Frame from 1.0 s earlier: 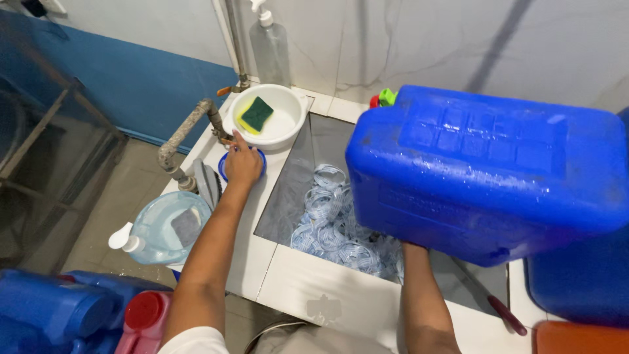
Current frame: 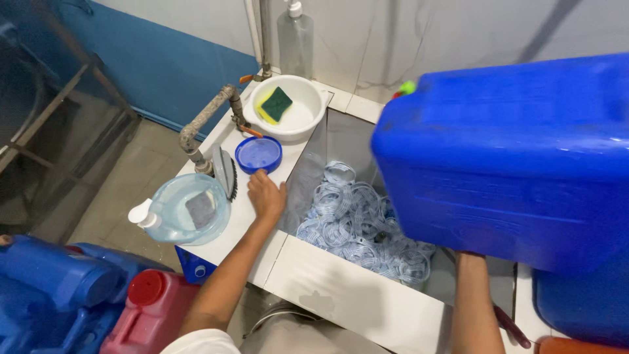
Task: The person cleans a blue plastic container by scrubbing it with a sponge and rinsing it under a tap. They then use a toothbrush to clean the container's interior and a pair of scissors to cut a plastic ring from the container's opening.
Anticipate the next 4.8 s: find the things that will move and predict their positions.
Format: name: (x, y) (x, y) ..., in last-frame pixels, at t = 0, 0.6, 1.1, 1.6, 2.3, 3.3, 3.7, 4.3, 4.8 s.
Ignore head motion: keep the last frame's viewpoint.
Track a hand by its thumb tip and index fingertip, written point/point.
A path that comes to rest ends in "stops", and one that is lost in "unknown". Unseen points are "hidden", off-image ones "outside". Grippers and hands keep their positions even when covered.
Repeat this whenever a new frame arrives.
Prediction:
blue plastic jerrycan: (511, 162) (428, 211) (433, 218) (430, 220) (426, 220) (430, 223) (438, 241) (423, 249) (423, 249)
small blue screw cap: hidden (279, 180) (394, 134) (386, 138) (380, 181) (397, 204) (405, 214) (399, 243) (399, 243)
large round blue lid: (258, 154) (258, 154) (258, 154) (258, 154) (258, 154) (258, 154) (258, 154) (258, 154) (274, 166)
left hand: (283, 184)/(264, 173) (287, 178)/(270, 163) (393, 123)/(394, 122) (385, 137)/(387, 140) (383, 168)/(365, 179) (388, 198)/(392, 189) (408, 232)/(414, 215) (285, 163)/(288, 162) (287, 170)/(286, 168)
right hand: (477, 188)/(468, 176) (477, 195)/(491, 181) (453, 210)/(463, 185) (451, 205)/(461, 183) (436, 204)/(448, 184) (440, 217)/(453, 195) (457, 253)/(468, 233) (439, 213)/(432, 202) (393, 110)/(390, 114)

